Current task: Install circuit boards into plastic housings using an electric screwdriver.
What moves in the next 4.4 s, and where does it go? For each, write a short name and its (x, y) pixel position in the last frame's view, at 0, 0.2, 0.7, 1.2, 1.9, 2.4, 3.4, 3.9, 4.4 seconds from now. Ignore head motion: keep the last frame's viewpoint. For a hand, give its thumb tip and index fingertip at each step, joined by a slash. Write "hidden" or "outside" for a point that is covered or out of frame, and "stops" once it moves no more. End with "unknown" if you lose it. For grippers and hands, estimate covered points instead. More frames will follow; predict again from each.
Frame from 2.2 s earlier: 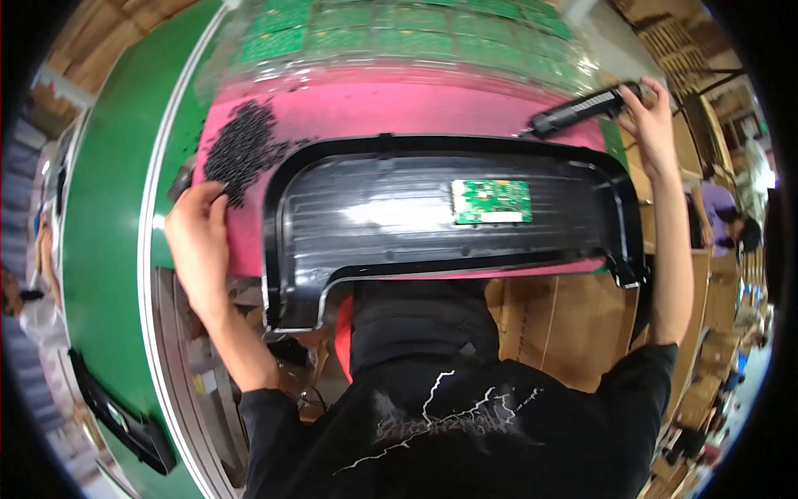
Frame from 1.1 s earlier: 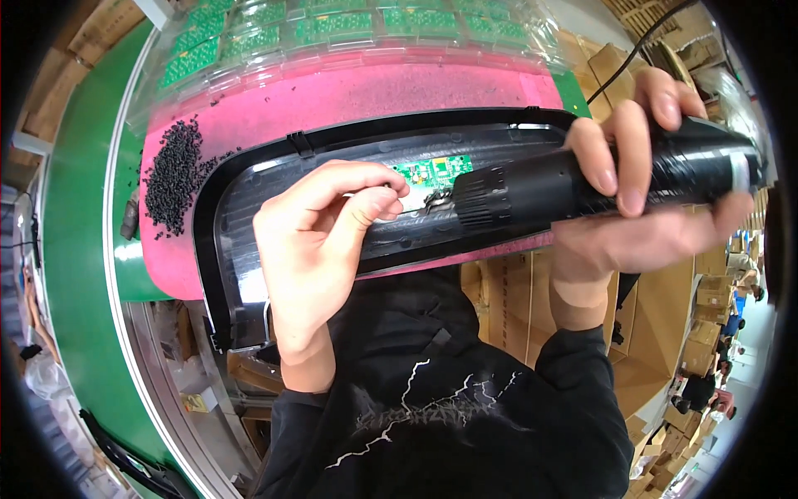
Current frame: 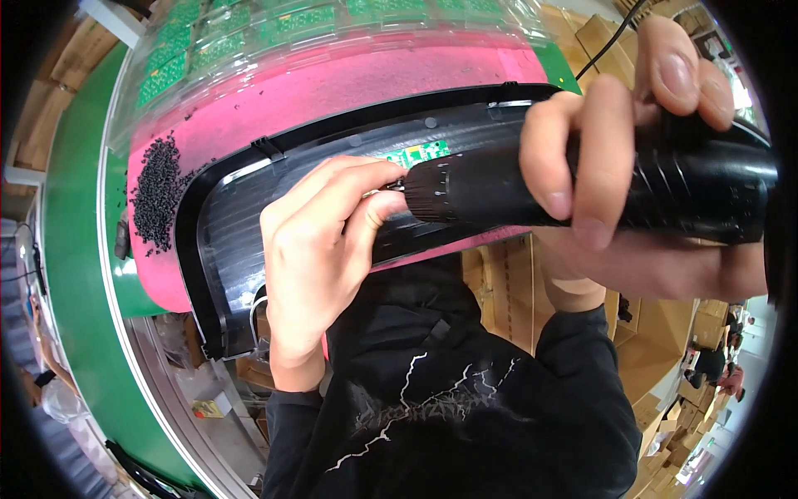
black electric screwdriver: (592, 185) (601, 126) (560, 57) (510, 45) (518, 166) (496, 161) (417, 41) (490, 165) (457, 163)
left hand: (390, 195)/(391, 173) (337, 172)/(340, 163) (377, 201)/(373, 194) (382, 208)/(374, 201) (368, 201)/(359, 188) (362, 197)/(357, 187) (336, 195)/(332, 192) (360, 219)/(355, 205) (355, 213)/(348, 207)

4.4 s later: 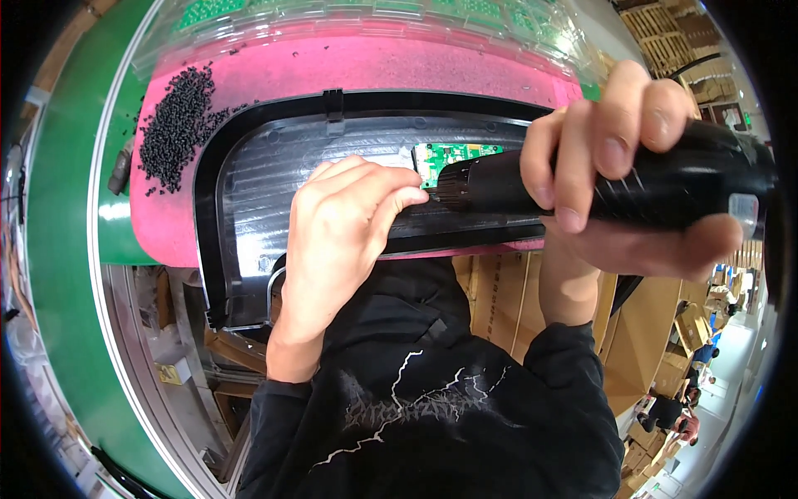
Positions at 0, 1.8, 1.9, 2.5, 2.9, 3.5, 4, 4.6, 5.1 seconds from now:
black electric screwdriver: (598, 178) (641, 161) (643, 160) (630, 131) (590, 111) (514, 63) stops
black plastic housing: (401, 175) (401, 175) (401, 175) (401, 175) (422, 184) (345, 123) hidden hidden hidden
black plastic housing: hidden hidden hidden hidden hidden hidden hidden (608, 284) (654, 259)
left hand: (409, 195)/(406, 188) (424, 199)/(422, 173) (422, 200)/(421, 177) (341, 379)/(353, 299) (213, 270)/(209, 296) (134, 338)/(159, 276) (65, 358)/(56, 336) (70, 264)/(74, 253) (187, 212)/(192, 197)
right hand: (703, 330)/(666, 166) (729, 226)/(660, 114) (725, 220)/(657, 113) (693, 166)/(598, 90) (650, 70)/(615, 59) (476, 413)/(502, 352) (619, 221)/(632, 221) (611, 280)/(625, 283) (631, 270)/(649, 255)

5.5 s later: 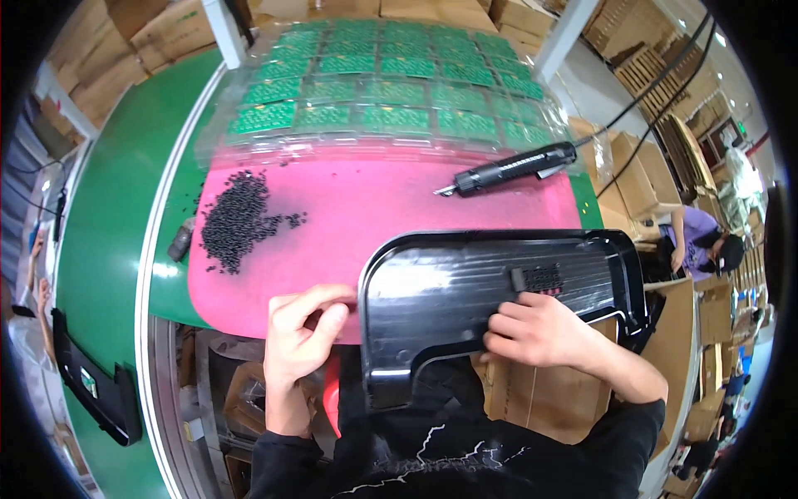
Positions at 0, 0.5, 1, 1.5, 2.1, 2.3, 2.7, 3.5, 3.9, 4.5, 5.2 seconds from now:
black electric screwdriver: (514, 168) (514, 168) (514, 168) (514, 168) (514, 168) (514, 168) (514, 168) (487, 129) (569, 216) (595, 291) (593, 315)
black plastic housing: (499, 293) (452, 291) (432, 277) stops
green circuit board: hidden (437, 68) (477, 98) (493, 260) (456, 272) (456, 272) (458, 271) stops
left hand: (346, 313)/(350, 294) (298, 291)/(270, 300) (252, 305)/(230, 299) (450, 306)/(433, 241) (424, 299)/(415, 254) (424, 300)/(414, 253) (424, 301)/(416, 252) (431, 298)/(422, 251) (458, 294)/(445, 254) (438, 289)/(440, 280) (468, 301)/(471, 288)
right hand: (502, 342)/(509, 333) (420, 79)/(408, 45) (474, 150)/(519, 48) (513, 302)/(536, 204) (489, 289)/(492, 248) (490, 290)/(492, 246) (496, 291)/(505, 234) (488, 109)/(489, 99) (668, 166)/(601, 144) (708, 321)/(682, 259) (687, 368)/(680, 290)

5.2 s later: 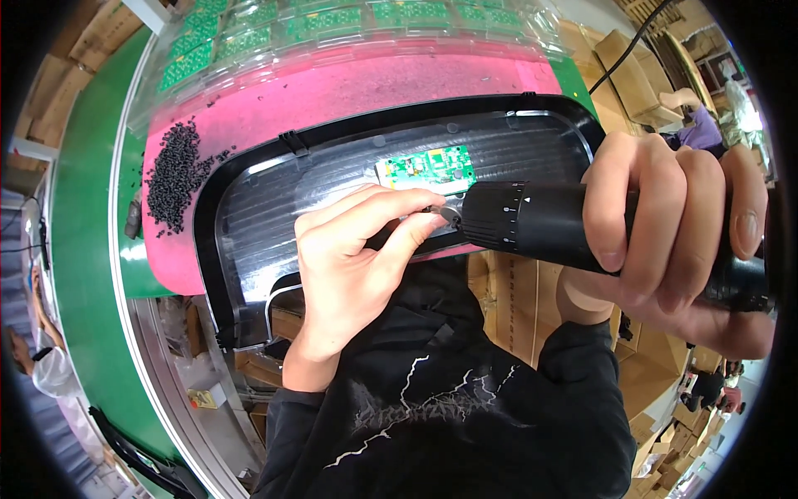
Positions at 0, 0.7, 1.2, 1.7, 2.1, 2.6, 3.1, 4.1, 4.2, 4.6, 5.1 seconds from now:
black electric screwdriver: (611, 231) (600, 108) (591, 111) (554, 64) (563, 174) (553, 218) (506, 76) (470, 108) (464, 138) (479, 171) (496, 152)
left hand: (432, 214)/(433, 197) (371, 186)/(374, 180) (393, 201)/(385, 192) (399, 204)/(390, 200) (400, 213)/(393, 200) (408, 232)/(395, 216) (373, 202)/(361, 197) (371, 210)/(360, 203) (371, 210)/(361, 202) (384, 224)/(369, 210) (356, 203)/(346, 199)
right hand: (738, 333)/(743, 205) (679, 141)/(566, 63) (675, 135)/(557, 66) (571, 49)/(505, 37) (749, 247)/(690, 123) (749, 294)/(714, 162) (640, 52)/(442, 24) (667, 126)/(449, 37) (720, 180)/(499, 43) (742, 272)/(565, 63) (740, 256)/(472, 61)

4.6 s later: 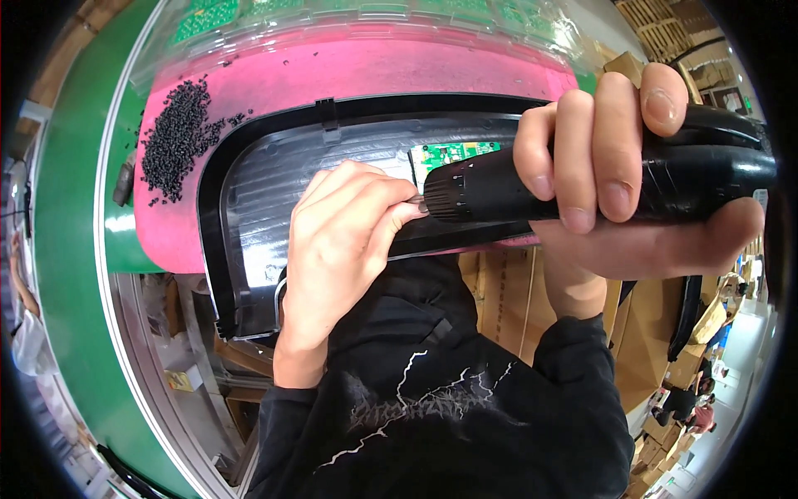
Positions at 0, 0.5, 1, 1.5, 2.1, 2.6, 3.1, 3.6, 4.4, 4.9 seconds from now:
black electric screwdriver: (596, 175) (611, 157) (592, 136) (586, 156) (600, 214) (620, 215) (642, 142) (638, 124) (518, 58) (518, 58)
black plastic housing: (409, 177) (409, 177) (409, 177) (409, 177) (409, 177) (409, 177) (409, 177) (409, 177) (415, 183) (57, 124)
green circuit board: (449, 157) (449, 157) (449, 157) (449, 157) (449, 157) (449, 157) (449, 157) (449, 157) (468, 169) (66, 117)
left hand: (415, 212)/(404, 195) (392, 186)/(385, 179) (389, 180)/(385, 174) (400, 193)/(401, 179) (421, 214)/(414, 198) (421, 209)/(421, 173) (411, 206)/(408, 164) (379, 266)/(387, 242) (219, 308)/(296, 265) (91, 378)/(87, 328)
right hand: (757, 286)/(678, 107) (759, 274)/(623, 80) (675, 184)/(482, 70) (717, 237)/(562, 84) (737, 328)/(720, 191) (723, 345)/(724, 204) (711, 158)/(628, 93) (692, 165)/(593, 85) (685, 71)/(633, 50) (592, 193)/(605, 168)

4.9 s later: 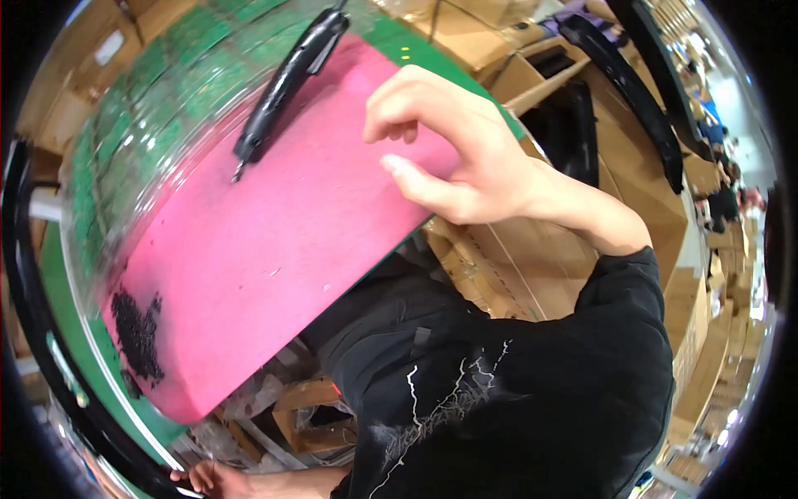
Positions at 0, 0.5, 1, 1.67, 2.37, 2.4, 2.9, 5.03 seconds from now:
black plastic housing: (60, 368) (101, 443) outside stops
black plastic housing: (630, 94) (630, 94) (640, 101) (324, 214) (286, 246) (284, 247) (286, 239) (313, 218)
green circuit board: (62, 362) (100, 441) outside outside outside outside outside hidden
green circuit board: hidden hidden hidden hidden (233, 28) (231, 29) (198, 98) (318, 207)
left hand: outside/(165, 483) outside/(143, 474) (149, 401)/(143, 380) (206, 347)/(188, 313) (214, 369)/(171, 362) (214, 369)/(171, 363) (203, 381)/(174, 362) (312, 256)/(271, 212)
right hand: (398, 157)/(380, 129) (575, 57)/(586, 34) (628, 100)/(638, 93) (454, 219)/(423, 212) (245, 29)/(210, 22) (244, 29)/(210, 23) (201, 116)/(200, 111) unknown

